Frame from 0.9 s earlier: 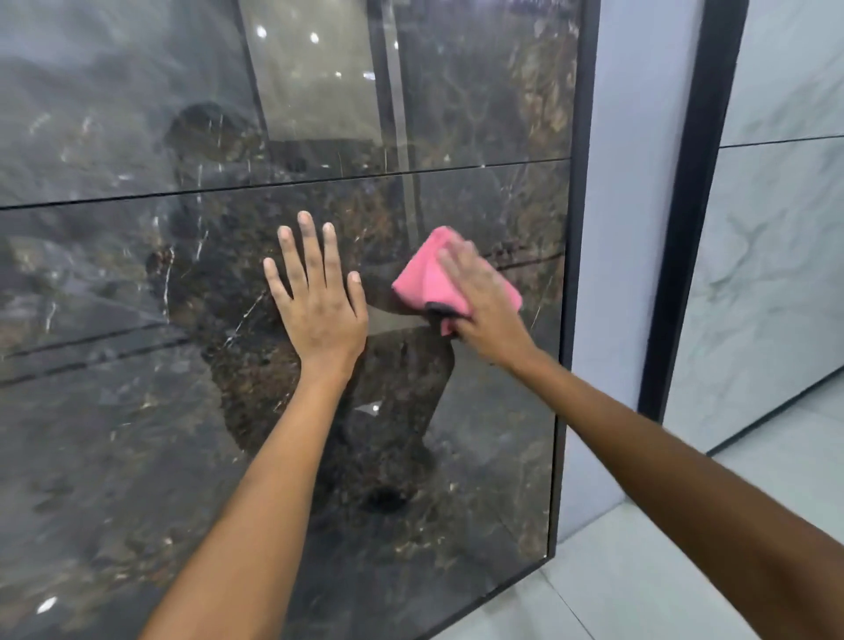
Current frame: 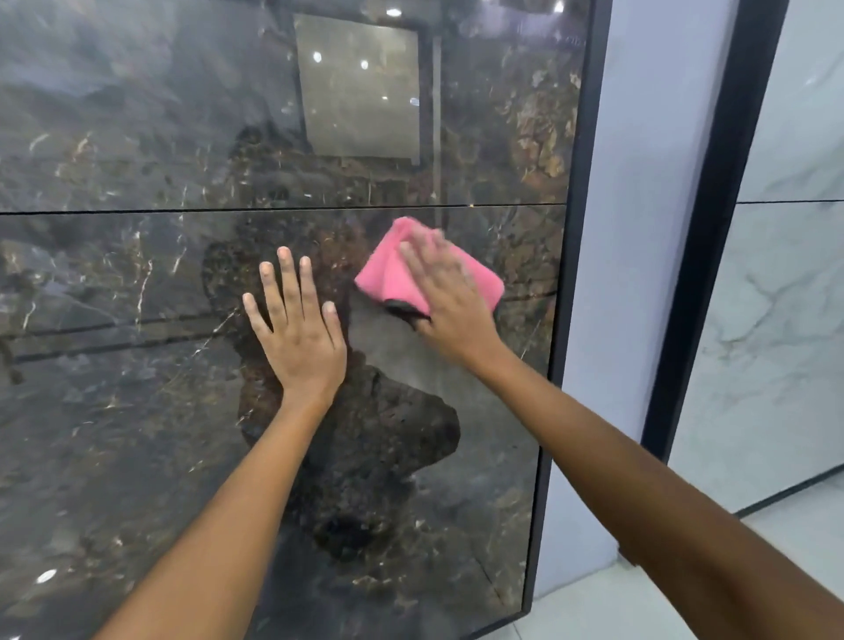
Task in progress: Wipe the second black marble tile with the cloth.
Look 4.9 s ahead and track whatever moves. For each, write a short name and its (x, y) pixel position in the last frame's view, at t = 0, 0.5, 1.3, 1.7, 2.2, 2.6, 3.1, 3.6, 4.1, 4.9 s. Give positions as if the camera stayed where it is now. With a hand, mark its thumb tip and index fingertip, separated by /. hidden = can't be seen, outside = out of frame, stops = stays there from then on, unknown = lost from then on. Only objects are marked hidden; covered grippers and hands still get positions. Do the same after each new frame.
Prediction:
pink and black cloth: (425, 274) (531, 371) (470, 437) (493, 404) (517, 445) (479, 471) (443, 538) (517, 521) (456, 545) (500, 560)
left hand: (330, 301)/(294, 261) (392, 353)/(359, 323) (394, 392)/(364, 365) (401, 414)/(380, 384) (400, 444)/(385, 413) (385, 484)/(379, 455) (386, 494)/(378, 464) (386, 498)/(376, 470) (388, 506)/(379, 476) (393, 550)/(379, 523)
right hand: (427, 293)/(429, 231) (501, 395)/(523, 335) (471, 448)/(438, 429) (482, 417)/(463, 387) (499, 463)/(489, 436) (471, 494)/(458, 473) (445, 540)/(413, 542) (499, 530)/(496, 493) (449, 539)/(421, 538) (489, 571)/(467, 560)

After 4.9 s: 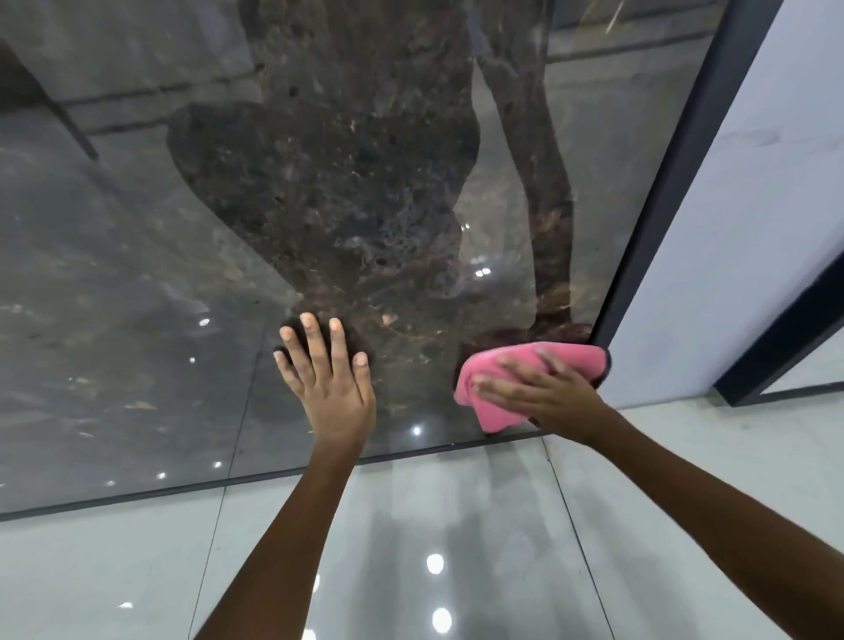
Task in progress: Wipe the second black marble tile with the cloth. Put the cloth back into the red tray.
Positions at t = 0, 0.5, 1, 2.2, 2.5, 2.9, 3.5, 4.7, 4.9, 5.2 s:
pink and black cloth: (525, 381) (495, 392) (487, 380) (370, 479) hidden hidden hidden hidden hidden hidden
left hand: (354, 348)/(323, 311) (356, 383)/(339, 349) (362, 385)/(342, 355) (255, 482)/(268, 476) unknown
right hand: (508, 389)/(471, 375) (468, 396)/(464, 363) (480, 383)/(448, 375) (347, 439)/(367, 465) unknown

